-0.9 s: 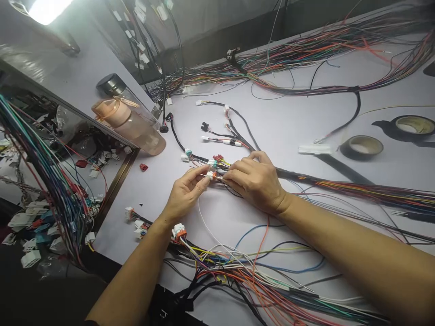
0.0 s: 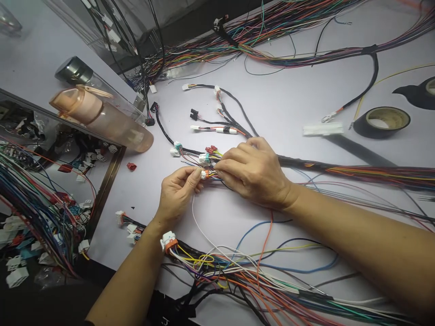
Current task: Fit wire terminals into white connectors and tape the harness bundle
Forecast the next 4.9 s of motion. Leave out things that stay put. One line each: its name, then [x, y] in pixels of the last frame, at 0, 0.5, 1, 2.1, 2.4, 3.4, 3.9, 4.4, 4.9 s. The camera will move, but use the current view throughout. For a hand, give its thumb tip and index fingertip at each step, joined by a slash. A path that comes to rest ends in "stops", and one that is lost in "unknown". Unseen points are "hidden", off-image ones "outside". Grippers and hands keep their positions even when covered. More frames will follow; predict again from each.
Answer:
left hand: [200, 172]/[205, 175] [201, 172]/[205, 170] [205, 176]/[205, 168] [198, 169]/[202, 179] [199, 171]/[203, 172] [201, 170]/[209, 183] [201, 170]/[209, 181] [202, 170]/[208, 184] [202, 171]/[206, 185]
right hand: [220, 169]/[219, 168] [219, 168]/[221, 171] [219, 169]/[219, 174] [222, 172]/[222, 172] [221, 166]/[222, 170] [220, 165]/[220, 169] [220, 169]/[220, 169] [220, 181]/[217, 181] [218, 181]/[216, 180]

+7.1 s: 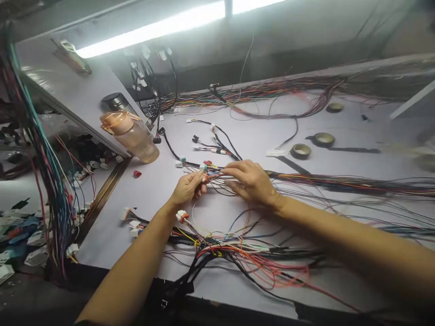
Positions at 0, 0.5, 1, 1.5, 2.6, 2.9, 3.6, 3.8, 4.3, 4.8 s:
left hand: [205, 172]/[206, 184] [205, 171]/[210, 179] [205, 175]/[212, 175] [202, 175]/[209, 173] [206, 176]/[209, 176] stops
right hand: [227, 182]/[222, 174] [224, 174]/[218, 174] [226, 177]/[217, 177] [225, 176]/[218, 176] [226, 174]/[221, 174] [225, 175]/[221, 174] [224, 176]/[221, 175] [224, 176]/[221, 175] [222, 181]/[217, 169] [222, 184]/[216, 182]

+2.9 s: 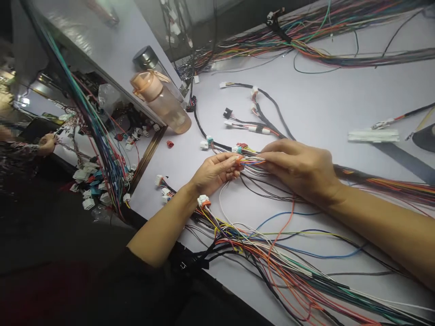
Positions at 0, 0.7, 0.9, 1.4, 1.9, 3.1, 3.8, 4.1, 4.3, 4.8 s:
white and orange connector on black-taped harness: [239, 162] [240, 163] [240, 161] [239, 162] [239, 165] [234, 160] [235, 161] [236, 159] [237, 155] [243, 147]
left hand: [237, 160]/[242, 159] [237, 160]/[241, 161] [237, 161]/[242, 160] [237, 162]/[242, 160] [237, 161]/[241, 161] [196, 215]/[205, 192] [210, 199]/[216, 198] stops
right hand: [264, 162]/[259, 159] [263, 163]/[258, 160] [263, 162]/[258, 159] [257, 170]/[253, 152] [258, 173]/[248, 169] [262, 168]/[251, 168] [261, 166]/[252, 167] [261, 166]/[253, 168] [260, 166]/[252, 167] [264, 154]/[259, 152]

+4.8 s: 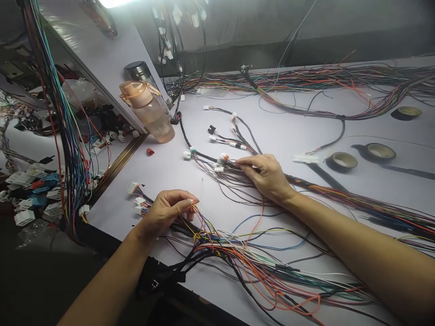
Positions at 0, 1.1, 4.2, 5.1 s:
white and orange connector with loose multicolored wires: [192, 206] [192, 205] [183, 210] [186, 210]
white and orange connector on black-taped harness: [224, 158] [222, 161] [218, 168] [221, 166]
left hand: [191, 203]/[196, 203] [193, 203]/[197, 204] [182, 214]/[186, 206] [184, 213]/[188, 210]
right hand: [240, 166]/[236, 164] [236, 170]/[234, 170] outside [230, 171]/[228, 171]

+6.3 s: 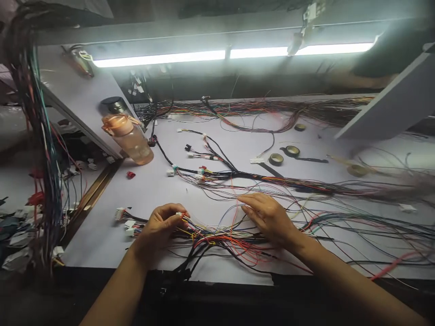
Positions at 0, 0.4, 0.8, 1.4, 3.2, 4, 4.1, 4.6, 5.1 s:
right hand: [246, 209]/[238, 202] [221, 196]/[217, 195] [226, 175]/[225, 178] [248, 193]/[251, 197] [250, 190]/[246, 188] [204, 221]/[207, 222] [203, 217]/[201, 213] [201, 213]/[201, 220] [204, 214]/[200, 217]

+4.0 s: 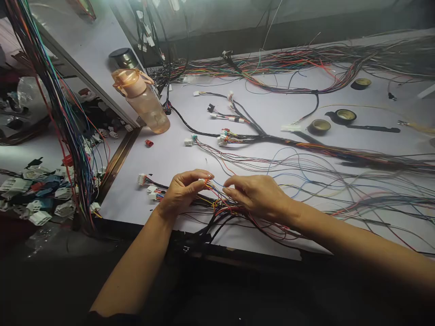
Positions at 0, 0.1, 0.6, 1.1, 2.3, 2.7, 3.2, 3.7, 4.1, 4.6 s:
right hand: [226, 190]/[228, 191] [224, 186]/[221, 182] [222, 181]/[222, 189] [226, 182]/[222, 185] [222, 197]/[220, 203] [223, 191]/[224, 198] [222, 190]/[225, 197] [224, 189]/[225, 196] [221, 189]/[224, 196] [217, 187]/[219, 194]

